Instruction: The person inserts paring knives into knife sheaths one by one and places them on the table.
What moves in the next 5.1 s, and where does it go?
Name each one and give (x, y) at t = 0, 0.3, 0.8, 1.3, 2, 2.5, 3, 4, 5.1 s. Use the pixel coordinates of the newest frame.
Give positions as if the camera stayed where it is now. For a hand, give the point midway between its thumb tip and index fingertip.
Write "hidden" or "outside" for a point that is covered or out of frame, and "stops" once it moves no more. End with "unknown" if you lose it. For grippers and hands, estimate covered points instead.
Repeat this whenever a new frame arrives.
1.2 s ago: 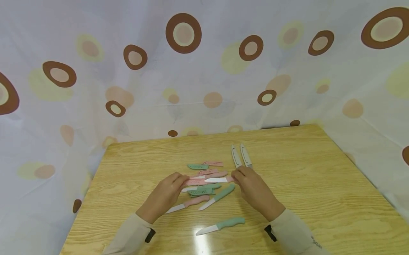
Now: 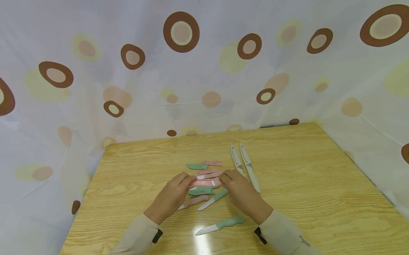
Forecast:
pink paring knife: (216, 183) (216, 182) (220, 183) (264, 163) (260, 169) stops
pink knife sheath: (202, 183) (203, 182) (208, 183) (257, 155) (256, 158) stops
left hand: (202, 182) (201, 180) (211, 184) (197, 182) (192, 185) (194, 187) (195, 163) (221, 160) (219, 164)
right hand: (226, 179) (227, 179) (233, 180) (270, 167) (264, 170) (263, 170) (249, 176) (232, 212) (232, 216)

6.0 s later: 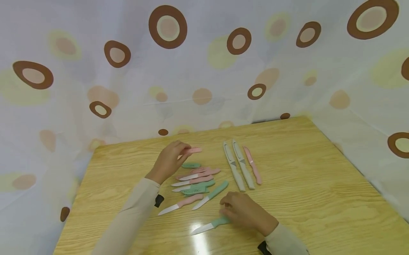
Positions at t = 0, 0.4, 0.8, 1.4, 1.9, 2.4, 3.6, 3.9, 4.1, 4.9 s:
pink paring knife: (201, 174) (201, 174) (201, 174) (200, 175) (200, 175) (201, 175) (206, 165) (207, 170) (208, 171) (202, 176)
pink knife sheath: (192, 151) (188, 163) (184, 170) (180, 174) (172, 171) (171, 174) (174, 174) (175, 173) (175, 174) (186, 177)
left hand: (197, 151) (192, 163) (188, 170) (184, 174) (177, 171) (176, 174) (179, 173) (180, 173) (181, 173) (191, 175)
right hand: (224, 205) (225, 185) (218, 173) (216, 171) (214, 171) (215, 171) (225, 166) (226, 167) (228, 168) (226, 175)

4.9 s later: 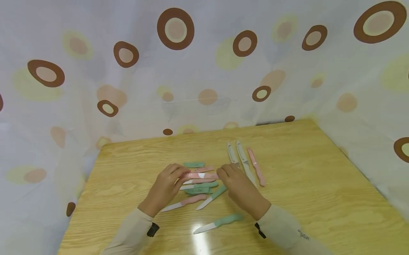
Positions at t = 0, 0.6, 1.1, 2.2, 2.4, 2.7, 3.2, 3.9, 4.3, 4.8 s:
pink paring knife: (206, 176) (206, 170) (225, 170) (266, 165) stops
pink knife sheath: (190, 176) (193, 170) (212, 165) (261, 154) stops
green knife sheath: (194, 165) (194, 165) (194, 165) (194, 165) (194, 165) (194, 165) (194, 165) (197, 165) (197, 164) (199, 152)
left hand: (195, 174) (198, 170) (202, 161) (195, 169) (196, 168) (197, 166) (199, 162) (200, 165) (199, 163) (199, 153)
right hand: (230, 175) (228, 171) (243, 173) (273, 174) (272, 175) (270, 173) (262, 199) (255, 205) (252, 209) (249, 206)

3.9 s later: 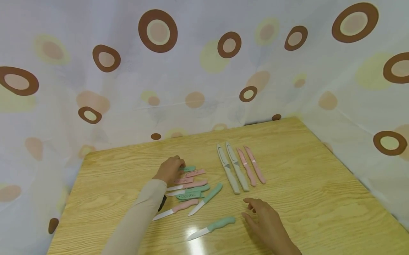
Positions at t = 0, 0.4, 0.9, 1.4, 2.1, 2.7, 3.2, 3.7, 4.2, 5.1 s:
green paring knife: (206, 200) (206, 200) (206, 200) (206, 200) (206, 202) (207, 205) (208, 203) (214, 182) (212, 183) (206, 186)
green knife sheath: (187, 169) (186, 168) (186, 156) (180, 171) (176, 179) (176, 182) (177, 182) (177, 179) (177, 181) (186, 187)
left hand: (190, 169) (189, 166) (188, 157) (182, 171) (177, 179) (178, 181) (179, 180) (178, 179) (179, 180) (187, 184)
right hand: (246, 205) (244, 210) (240, 208) (230, 197) (215, 197) (216, 200) (218, 198) (227, 182) (224, 183) (218, 184)

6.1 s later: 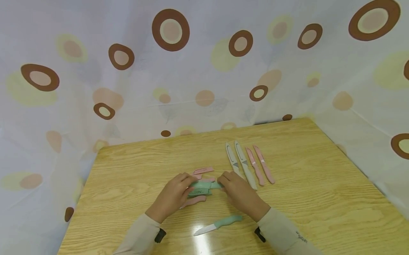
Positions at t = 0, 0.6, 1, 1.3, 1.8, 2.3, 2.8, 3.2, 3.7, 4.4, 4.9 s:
green paring knife: (213, 185) (260, 165) (274, 164) stops
green knife sheath: (201, 185) (250, 157) (267, 153) stops
pink knife sheath: (203, 170) (203, 170) (203, 170) (203, 170) (203, 170) (203, 170) (203, 170) (204, 169) (200, 160) (181, 179) (177, 185)
left hand: (203, 184) (197, 184) (195, 187) (195, 187) (199, 179) (206, 164) (209, 169) (209, 168) (205, 159) (186, 179) (182, 184)
right hand: (224, 184) (266, 168) (277, 166) (276, 168) (273, 163) (248, 184) (241, 196) (239, 200) (235, 202) (211, 193) (197, 202)

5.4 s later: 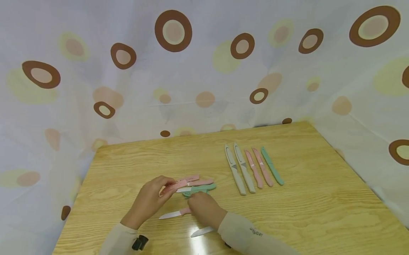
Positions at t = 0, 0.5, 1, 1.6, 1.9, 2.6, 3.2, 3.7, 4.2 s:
pink paring knife: (182, 212) (183, 211) (194, 206) (214, 185) (214, 185) (211, 187) (204, 190) (202, 189) (226, 180)
pink knife sheath: (177, 186) (177, 186) (175, 184) (176, 183) (177, 183) (179, 187) (187, 190) (189, 190) (214, 176)
left hand: (182, 184) (181, 184) (180, 183) (180, 182) (182, 182) (183, 184) (191, 188) (194, 187) (193, 183)
right hand: (198, 207) (199, 207) (211, 203) (228, 189) (228, 187) (226, 186) (220, 189) (218, 188) (241, 184)

